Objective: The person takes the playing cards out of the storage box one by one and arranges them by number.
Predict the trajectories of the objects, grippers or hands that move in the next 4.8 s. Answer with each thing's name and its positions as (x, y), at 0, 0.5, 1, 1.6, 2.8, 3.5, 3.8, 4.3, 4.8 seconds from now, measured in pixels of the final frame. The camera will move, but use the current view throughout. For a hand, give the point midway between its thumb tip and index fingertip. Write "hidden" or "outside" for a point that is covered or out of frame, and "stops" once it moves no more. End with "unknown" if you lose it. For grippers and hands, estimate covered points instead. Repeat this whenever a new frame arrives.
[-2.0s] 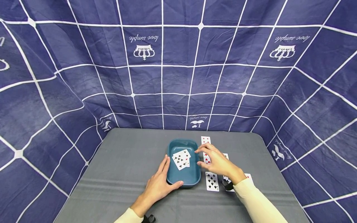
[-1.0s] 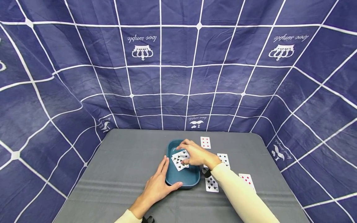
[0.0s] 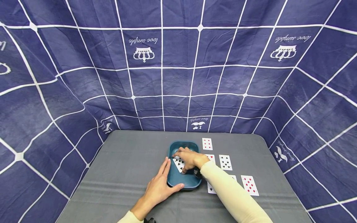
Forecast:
eight of clubs playing card: (180, 164) (180, 164) (180, 164) (181, 165) (187, 159) (200, 156) (206, 154) (219, 157) (231, 158)
right hand: (175, 168) (175, 168) (174, 169) (174, 170) (180, 163) (195, 161) (203, 160) (215, 161) (228, 163)

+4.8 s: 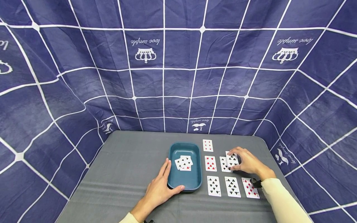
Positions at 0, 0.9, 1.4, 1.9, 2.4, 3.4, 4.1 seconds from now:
eight of clubs playing card: (232, 160) (242, 164) stops
right hand: (229, 164) (239, 170) (238, 169) (232, 160) (218, 155) (184, 159) (178, 166)

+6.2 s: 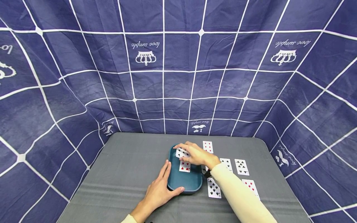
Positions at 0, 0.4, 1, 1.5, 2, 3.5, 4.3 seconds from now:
six of spades playing card: (182, 153) (187, 151) (195, 147) (206, 145) (215, 144) (221, 147) (221, 146)
right hand: (175, 155) (180, 154) (191, 150) (201, 146) (212, 146) (218, 149) (218, 147)

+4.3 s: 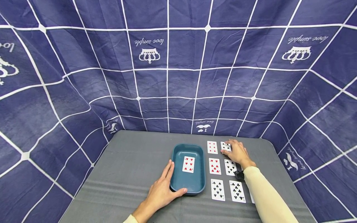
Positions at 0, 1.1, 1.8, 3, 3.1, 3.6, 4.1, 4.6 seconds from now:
right hand: (223, 148) (215, 147) (199, 152) (182, 168) stops

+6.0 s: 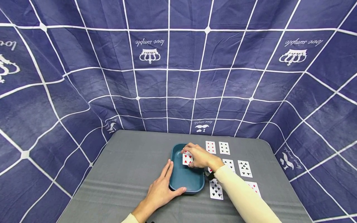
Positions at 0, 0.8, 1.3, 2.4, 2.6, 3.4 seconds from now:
six of hearts playing card: (188, 158) (195, 154) (205, 150) (229, 148) (232, 148) (237, 148)
right hand: (183, 161) (191, 157) (202, 152) (225, 151) (229, 152) (236, 153)

